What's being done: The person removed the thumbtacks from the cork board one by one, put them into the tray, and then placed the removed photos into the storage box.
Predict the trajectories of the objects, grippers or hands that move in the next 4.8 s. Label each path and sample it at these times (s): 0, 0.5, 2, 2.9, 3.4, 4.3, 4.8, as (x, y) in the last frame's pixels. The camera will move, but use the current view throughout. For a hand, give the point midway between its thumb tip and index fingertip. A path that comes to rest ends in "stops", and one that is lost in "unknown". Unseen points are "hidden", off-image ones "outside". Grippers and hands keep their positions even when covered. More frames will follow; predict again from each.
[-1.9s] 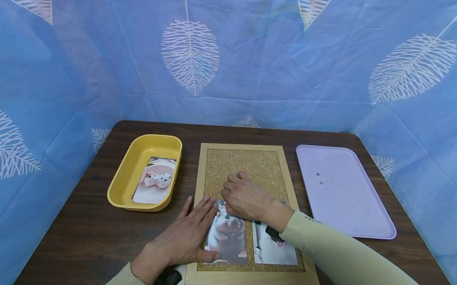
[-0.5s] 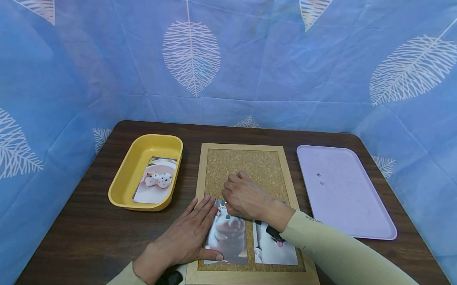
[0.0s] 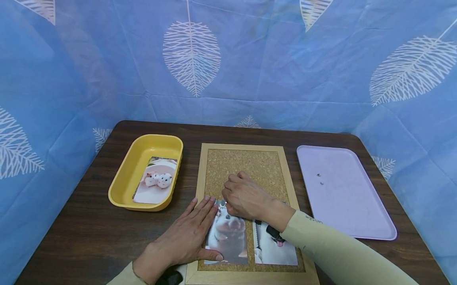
right hand: (234, 200) (235, 199) (334, 192) (302, 187) (258, 210) unknown

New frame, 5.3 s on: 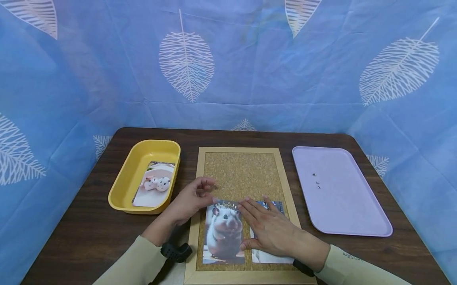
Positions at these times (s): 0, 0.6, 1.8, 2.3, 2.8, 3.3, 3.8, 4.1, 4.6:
photo of a hamster with a crown: (225, 231) (224, 230) (217, 215) (198, 194) (162, 174) (144, 171) (134, 174) (136, 177) (144, 177)
left hand: (221, 191) (220, 204) (214, 198) (193, 178) (158, 159) (140, 156) (132, 160) (134, 162) (144, 161)

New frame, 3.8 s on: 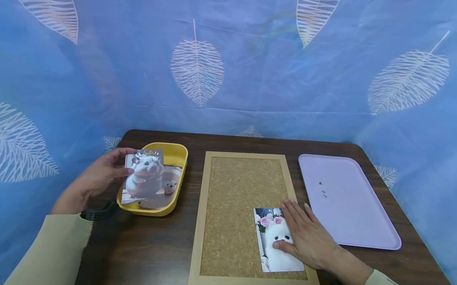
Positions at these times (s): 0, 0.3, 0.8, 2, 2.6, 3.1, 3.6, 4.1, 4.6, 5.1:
photo of a hamster with a crown: (144, 175) (145, 178) (153, 178) (160, 186) (158, 185) (157, 187) (161, 185) stops
left hand: (142, 161) (143, 164) (152, 163) (164, 174) (161, 173) (160, 175) (158, 174) (170, 169) (207, 184) (255, 219)

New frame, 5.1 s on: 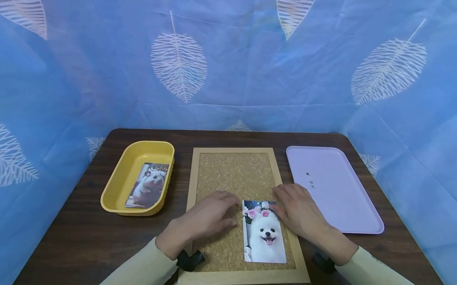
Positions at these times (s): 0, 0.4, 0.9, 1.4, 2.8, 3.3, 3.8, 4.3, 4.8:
left hand: (243, 213) (258, 222) (258, 226) (258, 230) unknown
right hand: (278, 198) (276, 199) (270, 200) (269, 201) stops

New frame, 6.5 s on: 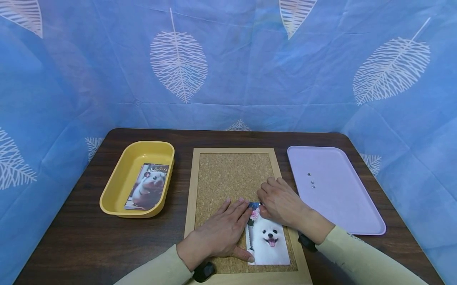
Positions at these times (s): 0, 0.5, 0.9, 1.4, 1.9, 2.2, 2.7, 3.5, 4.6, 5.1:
right hand: (269, 203) (270, 203) (270, 203) (272, 199) (297, 186) (314, 185) (320, 187) (282, 203) (273, 215) (273, 218)

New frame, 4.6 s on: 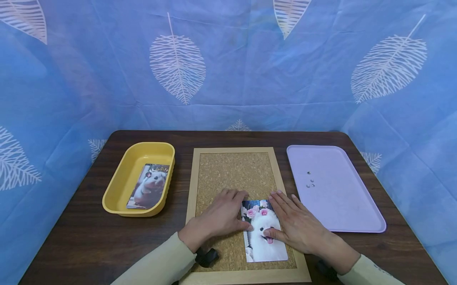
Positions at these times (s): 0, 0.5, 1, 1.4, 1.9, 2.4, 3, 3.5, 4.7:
photo of a white dog with flowers: (264, 230) (263, 230) (263, 230) (260, 224) (259, 223) (254, 220) (241, 199) (224, 188) (137, 156)
left hand: (256, 210) (256, 208) (255, 210) (255, 198) (255, 199) (252, 202) (235, 183) (219, 171) (135, 141)

